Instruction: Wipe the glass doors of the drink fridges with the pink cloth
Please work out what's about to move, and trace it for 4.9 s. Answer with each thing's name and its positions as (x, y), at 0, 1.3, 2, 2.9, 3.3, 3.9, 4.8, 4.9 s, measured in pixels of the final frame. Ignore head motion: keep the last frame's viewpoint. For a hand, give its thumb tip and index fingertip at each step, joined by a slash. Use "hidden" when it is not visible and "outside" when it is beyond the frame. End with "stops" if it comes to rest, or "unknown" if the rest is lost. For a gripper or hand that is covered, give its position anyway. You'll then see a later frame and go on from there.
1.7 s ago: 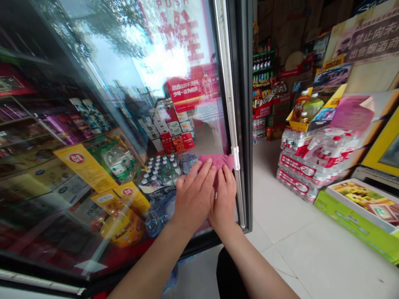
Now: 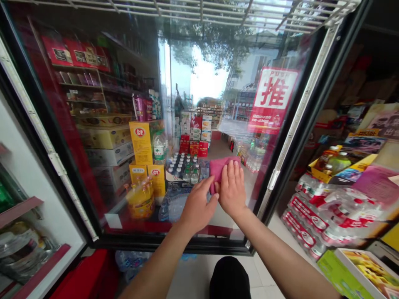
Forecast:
pink cloth: (224, 174) (199, 152) (222, 132) (219, 135) (265, 131) (231, 123) (173, 119) (165, 119)
left hand: (215, 194)/(215, 177) (180, 168)/(170, 145) (166, 174)/(155, 150) (176, 166)/(166, 141) (165, 167)/(154, 142) (149, 170)/(137, 149) (124, 171)/(110, 149) (121, 171)/(106, 150)
right hand: (217, 181)/(225, 166) (192, 169)/(189, 149) (206, 142)/(216, 120) (209, 151)/(211, 128) (246, 142)/(263, 119) (215, 135)/(227, 111) (161, 135)/(163, 109) (154, 136)/(155, 110)

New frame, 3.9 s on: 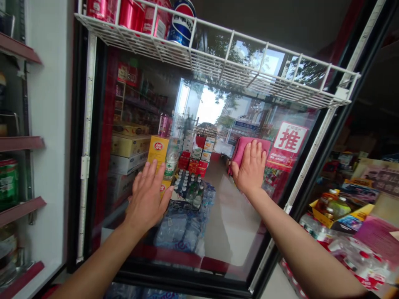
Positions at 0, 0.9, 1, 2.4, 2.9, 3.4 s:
pink cloth: (251, 154) (201, 142) (194, 141) (119, 141) (119, 166) (127, 204)
left hand: (170, 187)/(164, 164) (148, 183)/(140, 160) (144, 183)/(136, 160) (101, 191)/(87, 170) (95, 221)/(73, 203) (102, 245)/(96, 230)
right hand: (233, 162)/(248, 144) (185, 154)/(194, 132) (179, 154)/(187, 132) (103, 156)/(104, 131) (101, 184)/(103, 161) (124, 220)/(110, 207)

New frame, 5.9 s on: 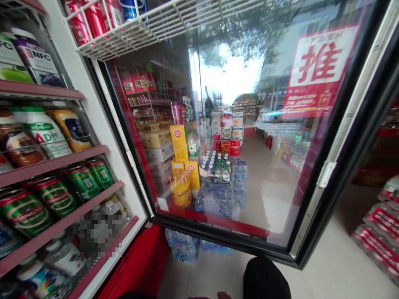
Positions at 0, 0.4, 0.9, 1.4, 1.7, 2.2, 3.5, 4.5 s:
pink cloth: (237, 280) (262, 226) (294, 152) (237, 135) (190, 137) (213, 139) (291, 113) (203, 111)

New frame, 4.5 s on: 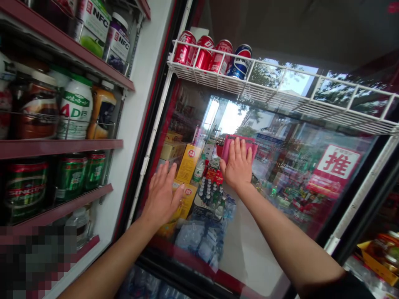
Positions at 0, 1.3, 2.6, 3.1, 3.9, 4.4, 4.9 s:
pink cloth: (238, 151) (174, 135) (160, 177) (166, 188) (215, 214) (198, 205) (199, 208)
left hand: (182, 185)/(175, 165) (150, 193)/(143, 173) (130, 229)/(118, 213) (135, 232)/(124, 217) (175, 240)/(168, 218) (176, 239)/(170, 215) (191, 246)/(189, 220)
right hand: (222, 160)/(232, 141) (161, 146)/(162, 127) (138, 192)/(152, 171) (150, 207)/(155, 185) (200, 233)/(202, 211) (182, 224)/(185, 202) (189, 227)/(188, 205)

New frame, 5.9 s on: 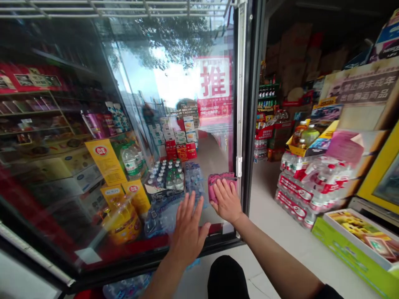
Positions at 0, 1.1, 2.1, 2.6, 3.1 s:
pink cloth: (222, 187) (220, 132) (221, 166) (223, 196) (192, 279)
left hand: (204, 220)/(203, 198) (227, 167)/(214, 137) (230, 199)/(218, 171) (226, 227)/(220, 196) (160, 271)/(165, 262)
right hand: (209, 200)/(210, 185) (208, 143)/(215, 123) (212, 175)/(215, 160) (214, 204)/(222, 189) (208, 250)/(191, 254)

